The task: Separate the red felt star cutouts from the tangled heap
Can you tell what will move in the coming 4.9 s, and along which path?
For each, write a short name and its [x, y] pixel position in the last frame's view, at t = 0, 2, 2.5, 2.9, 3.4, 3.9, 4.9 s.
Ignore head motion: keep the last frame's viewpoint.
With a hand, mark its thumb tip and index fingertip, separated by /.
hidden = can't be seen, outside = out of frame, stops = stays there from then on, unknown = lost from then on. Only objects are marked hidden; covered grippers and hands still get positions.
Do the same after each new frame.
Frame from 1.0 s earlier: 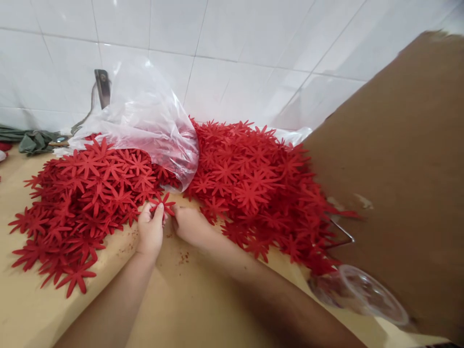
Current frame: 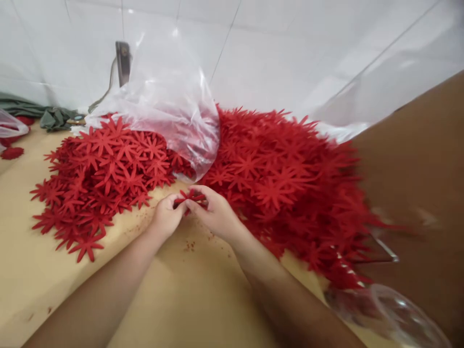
left hand: [191, 200]/[189, 204] [184, 194]/[181, 198] [193, 202]/[190, 196] [195, 204]/[192, 196] [192, 206]/[188, 193] [196, 203]/[188, 192] [178, 191]/[179, 190]
right hand: [185, 201]/[183, 192] [236, 180]/[234, 166] [197, 195]/[197, 199] [194, 197]/[201, 206] [191, 200]/[192, 198] [189, 199]/[195, 205] [264, 168]/[264, 165]

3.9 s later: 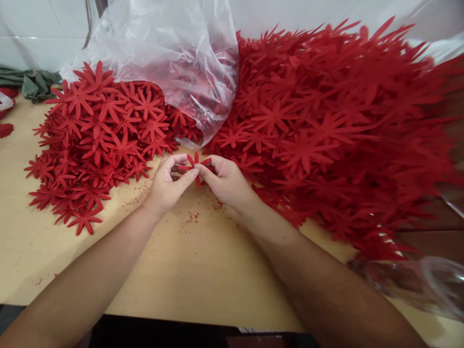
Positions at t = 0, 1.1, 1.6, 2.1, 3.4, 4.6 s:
small stack of red felt stars: [195, 167] [184, 163] [182, 174] [181, 176] [200, 170] [201, 172]
left hand: [198, 171]/[190, 159] [178, 159]/[178, 157] [181, 155]/[193, 158] [178, 157]/[190, 152] [194, 168]/[198, 162] [207, 185]/[203, 167]
right hand: [190, 167]/[198, 173] [295, 112]/[295, 109] [186, 179]/[188, 161] [181, 183]/[184, 173] [193, 170]/[192, 179] [198, 159]/[206, 174]

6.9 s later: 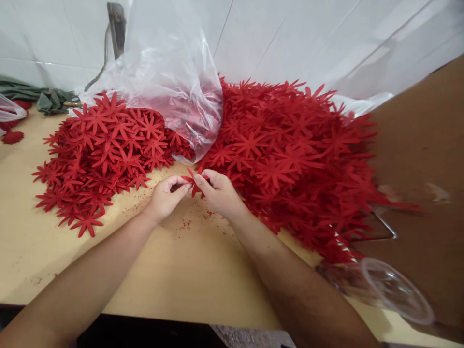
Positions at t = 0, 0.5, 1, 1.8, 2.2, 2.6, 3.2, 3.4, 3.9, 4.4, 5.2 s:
left hand: [195, 185]/[190, 187] [190, 182]/[185, 186] [194, 185]/[194, 185] [190, 183]/[187, 181] [190, 187]/[195, 178] [191, 187]/[195, 177] [190, 181]/[196, 176] [195, 190]/[199, 177] [192, 180]/[188, 179] stops
right hand: [191, 175]/[203, 188] [190, 179]/[194, 181] [192, 179]/[198, 176] [193, 179]/[192, 187] [188, 186]/[190, 187] [190, 181]/[196, 190] [195, 174]/[202, 186] [196, 174]/[200, 183] [194, 182]/[191, 185] stops

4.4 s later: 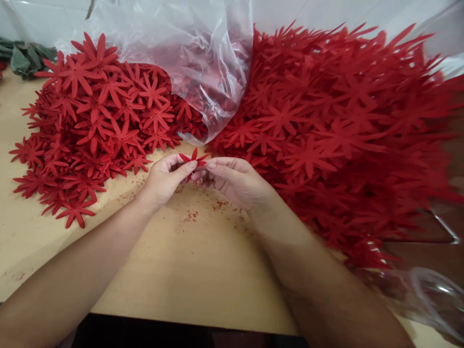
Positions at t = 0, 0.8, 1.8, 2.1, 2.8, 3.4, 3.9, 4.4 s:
small stack of red felt stars: [193, 163] [193, 164] [194, 164] [196, 166] [194, 161] [198, 174] [216, 179] [213, 177]
left hand: [200, 162]/[196, 164] [200, 163]/[199, 165] [200, 164]/[199, 165] [200, 170]/[199, 161] [199, 165]/[193, 156] [199, 179]/[201, 171] [205, 189]/[213, 180] [205, 189]/[208, 170]
right hand: [206, 167]/[200, 171] [208, 166]/[199, 171] [205, 164]/[199, 171] [196, 169]/[199, 169] [393, 288]/[415, 281] [382, 254]/[345, 248] [207, 180]/[206, 181] [211, 184]/[211, 185]

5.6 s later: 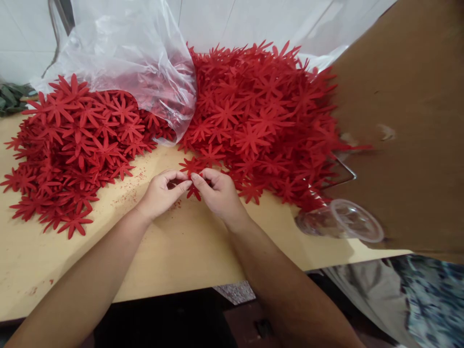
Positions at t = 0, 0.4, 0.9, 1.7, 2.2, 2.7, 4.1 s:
left hand: [192, 183]/[190, 181] [187, 178]/[185, 176] [189, 179]/[188, 175] [147, 165]/[175, 163] [113, 153]/[139, 142] [106, 151]/[142, 141] [124, 154]/[159, 146]
right hand: [191, 175]/[204, 190] [189, 177]/[190, 180] [192, 172]/[197, 181] [152, 187]/[150, 189] [120, 192]/[122, 167] [113, 205]/[120, 166] [132, 181]/[143, 153]

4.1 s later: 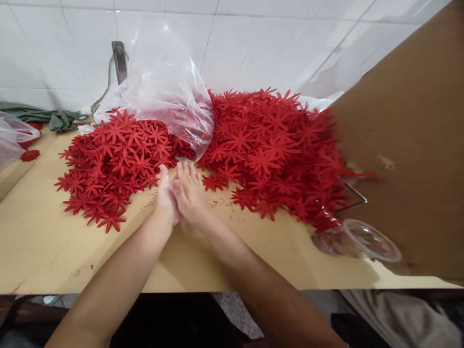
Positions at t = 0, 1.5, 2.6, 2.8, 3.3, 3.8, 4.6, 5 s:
small stack of red felt stars: hidden [190, 181] [198, 178] [196, 178] [198, 176] [175, 169] hidden hidden
left hand: [160, 164]/[188, 161] [183, 172]/[190, 173] [196, 177]/[195, 178] [194, 176]/[192, 178] [190, 175]/[188, 178] [172, 169]/[167, 171] [194, 185]/[195, 183] [196, 190]/[201, 189]
right hand: [168, 185]/[173, 166] [192, 183]/[188, 175] [201, 175]/[203, 173] [206, 173]/[208, 170] [204, 170]/[206, 180] [227, 159]/[227, 171] [244, 133]/[248, 142] [300, 62]/[292, 64]

